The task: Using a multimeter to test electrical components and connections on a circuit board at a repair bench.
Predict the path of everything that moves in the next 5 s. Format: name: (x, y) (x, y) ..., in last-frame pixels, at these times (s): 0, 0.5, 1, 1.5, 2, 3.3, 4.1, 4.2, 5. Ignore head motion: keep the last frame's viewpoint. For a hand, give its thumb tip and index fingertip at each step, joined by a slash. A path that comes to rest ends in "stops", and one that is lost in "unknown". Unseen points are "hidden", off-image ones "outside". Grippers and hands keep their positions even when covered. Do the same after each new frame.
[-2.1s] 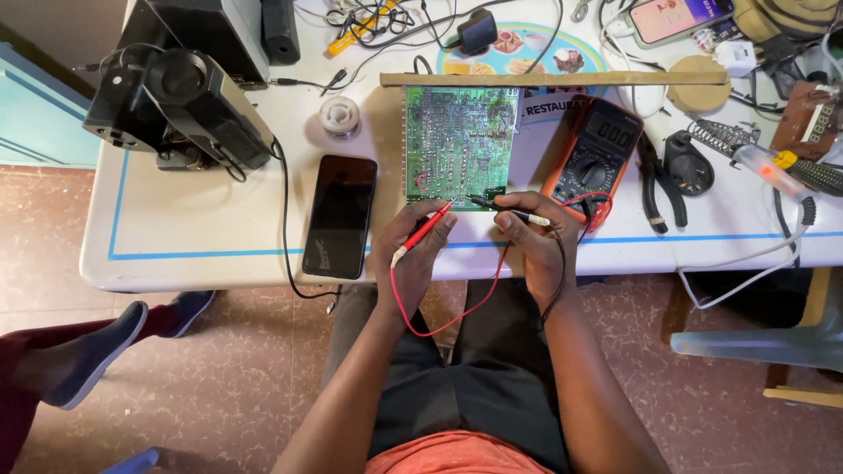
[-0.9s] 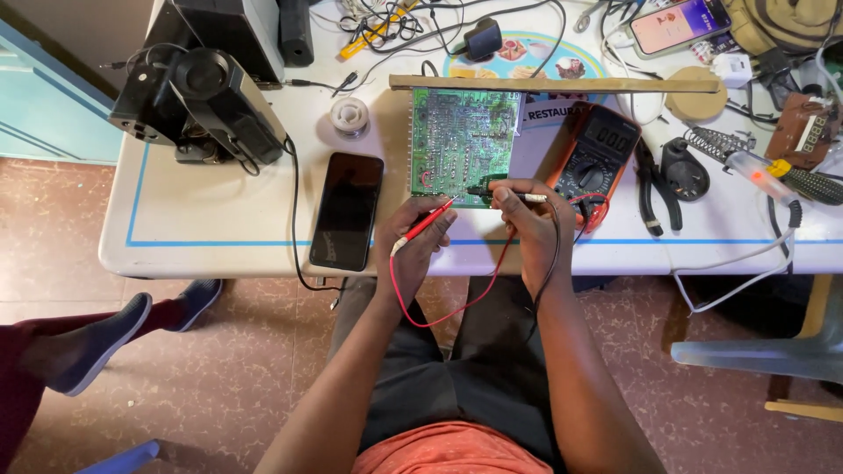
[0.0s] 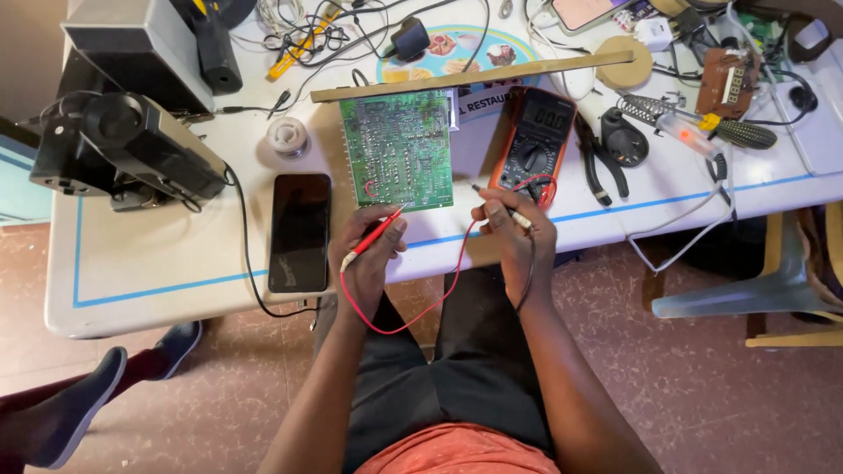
red multimeter probe: (373, 237) (298, 242) (328, 213) (325, 220) (325, 223) (327, 223) (326, 223) (326, 222) (322, 232)
black multimeter probe: (506, 209) (475, 210) (470, 197) (474, 199) (481, 197) (488, 195) (499, 196) (501, 197) (497, 179)
left hand: (402, 219)/(396, 208) (320, 208)/(319, 206) (346, 185)/(343, 186) (346, 195)/(341, 194) (344, 197)/(340, 195) stops
right hand: (490, 200)/(485, 191) (457, 210)/(451, 201) (443, 197)/(443, 188) (451, 207)/(451, 192) (456, 207)/(453, 185) (470, 190)/(461, 180) (487, 190)/(482, 174) (487, 189)/(482, 179) (467, 167)/(475, 162)

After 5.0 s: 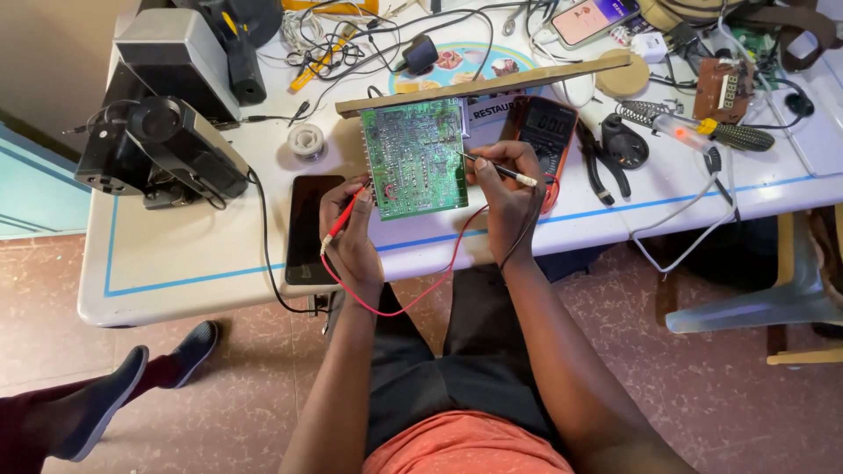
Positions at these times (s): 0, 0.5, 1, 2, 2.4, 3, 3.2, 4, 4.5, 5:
red multimeter probe: (342, 219) (421, 196) (426, 189) (426, 189) (425, 189) (426, 190) (426, 191) (417, 298) (428, 308) (465, 261)
black multimeter probe: (506, 170) (502, 182) (500, 180) (499, 181) (495, 181) (494, 190) (499, 192) (447, 280) (420, 268) (393, 257)
left hand: (365, 191)/(360, 189) (450, 178)/(443, 167) (453, 168)/(444, 158) (451, 166)/(442, 158) (451, 165)/(442, 159) (452, 169)/(444, 162) (452, 171)/(443, 162) (461, 291)/(448, 269) (461, 314)/(448, 309) (396, 271)/(407, 257)
right hand: (478, 159)/(485, 155) (475, 169)/(482, 165) (475, 167)/(479, 165) (473, 166)/(479, 165) (469, 166)/(476, 164) (468, 173)/(472, 170) (471, 183)/(474, 178) (435, 283)/(438, 275) (434, 320)/(424, 296) (495, 242)/(494, 227)

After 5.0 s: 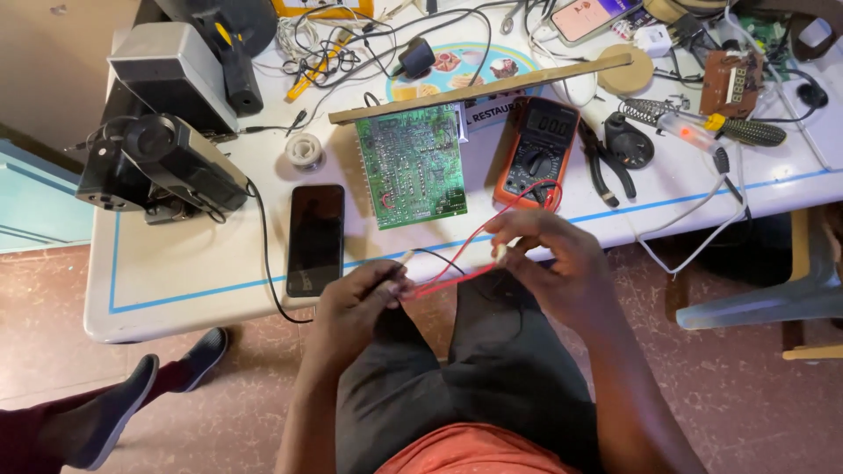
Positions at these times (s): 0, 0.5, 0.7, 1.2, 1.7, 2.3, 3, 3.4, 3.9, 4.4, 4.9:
red multimeter probe: (464, 275) (601, 210) (587, 222) (467, 305) (463, 362) (344, 252) (408, 174) (419, 195) (419, 199) stops
black multimeter probe: (393, 270) (349, 265) (358, 255) (450, 246) (482, 274) (633, 245) (529, 148) (509, 180) (500, 182) (496, 183) (486, 189)
left hand: (396, 285)/(406, 270) (360, 251)/(365, 246) (379, 259)/(379, 242) (428, 272)/(448, 257) (471, 327)/(487, 314) (346, 249)/(333, 224) (419, 168)/(407, 144) (442, 182)/(434, 175) (441, 183)/(437, 180) stops
right hand: (494, 255)/(493, 240) (596, 205)/(588, 190) (601, 214)/(582, 214) (458, 306)/(443, 290) (473, 280)/(457, 271) (681, 217)/(640, 232) (503, 136)/(510, 136) (480, 166)/(486, 166) (476, 168)/(480, 168) (473, 169)/(478, 170) (466, 173)/(465, 170)

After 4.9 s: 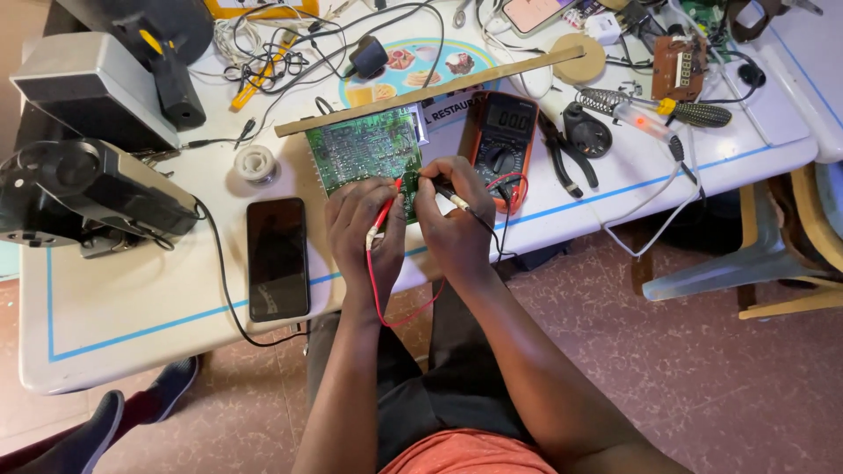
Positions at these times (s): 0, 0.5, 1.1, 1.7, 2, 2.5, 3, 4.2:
red multimeter probe: (383, 215) (382, 215) (382, 218) (381, 216) (381, 216) (381, 217) (361, 219) (390, 304)
black multimeter probe: (448, 194) (452, 190) (454, 189) (458, 187) (456, 189) (462, 186) (458, 204) (449, 216)
left hand: (398, 191)/(398, 192) (398, 194)/(399, 194) (396, 197)/(396, 194) (396, 196)/(396, 194) (396, 197)/(396, 196) (396, 197)/(396, 196) (382, 200)/(381, 198) (397, 290)/(399, 279)
right hand: (426, 178)/(424, 176) (430, 178)/(428, 178) (435, 176)/(437, 173) (436, 175)/(438, 169) (434, 175)/(436, 171) (441, 172)/(440, 168) (438, 188)/(426, 183) (427, 224)/(416, 216)

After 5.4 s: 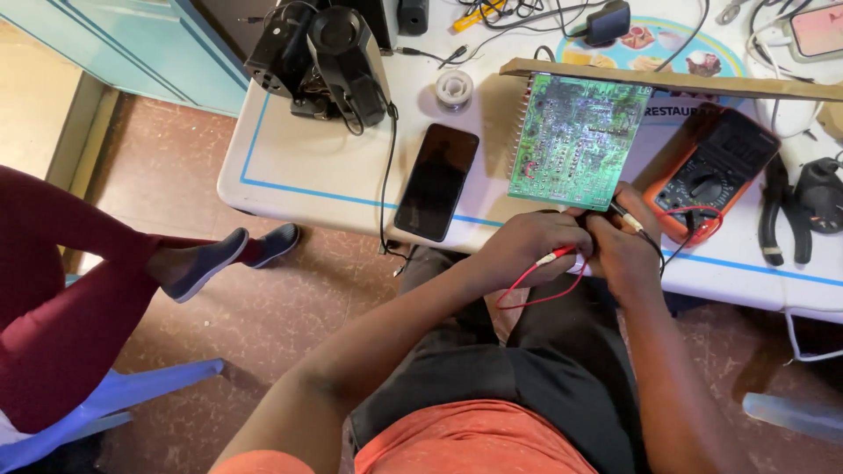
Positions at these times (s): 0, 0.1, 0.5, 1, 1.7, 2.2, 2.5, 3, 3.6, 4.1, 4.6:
red multimeter probe: (557, 254) (554, 255) (553, 249) (555, 246) (589, 227) (544, 242) (473, 192) (494, 170) stops
black multimeter probe: (624, 216) (624, 216) (645, 216) (651, 223) (509, 259) (648, 220) (648, 199) (631, 199) (644, 193) (641, 198) (637, 197)
left hand: (574, 262)/(583, 257) (572, 261)/(580, 260) (568, 259)/(581, 254) (570, 253)/(587, 253) (567, 269)/(576, 264) (569, 239)/(579, 243) (488, 172)/(502, 166) (518, 159)/(515, 129) stops
right hand: (589, 219)/(585, 203) (589, 221)/(580, 209) (617, 204)/(617, 182) (621, 206)/(618, 187) (489, 258)/(483, 249) (620, 198)/(610, 192) (635, 185)/(630, 167) (615, 194)/(601, 178) (628, 172)/(617, 168) (624, 199)/(616, 174) (616, 199)/(609, 175)

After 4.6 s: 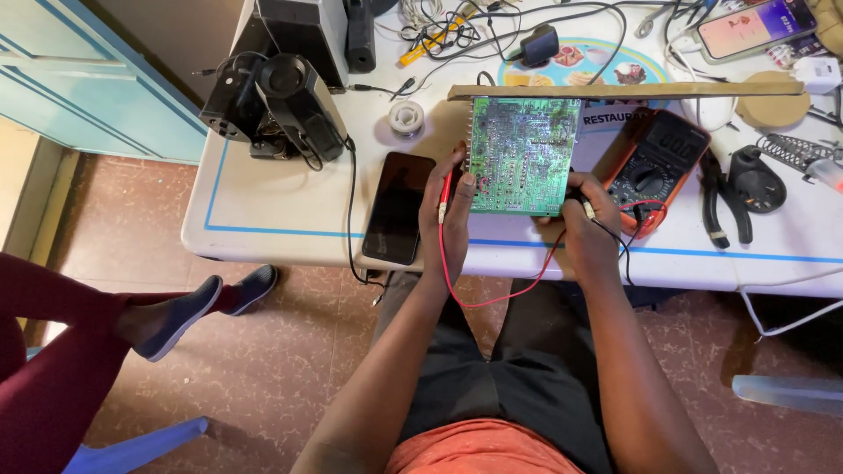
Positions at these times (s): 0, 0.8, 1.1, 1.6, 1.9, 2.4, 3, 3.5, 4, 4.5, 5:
red multimeter probe: (445, 192) (447, 191) (445, 191) (445, 193) (443, 192) (433, 164) (442, 171) (462, 181) (461, 195) stops
left hand: (470, 178)/(461, 154) (470, 186)/(462, 156) (467, 188)/(460, 155) (465, 198)/(460, 155) (464, 189)/(460, 154) (454, 154)/(439, 122) (461, 160)/(450, 131) (491, 171)/(462, 140) (492, 182)/(464, 146) (485, 174)/(463, 146) (493, 168)/(468, 137)

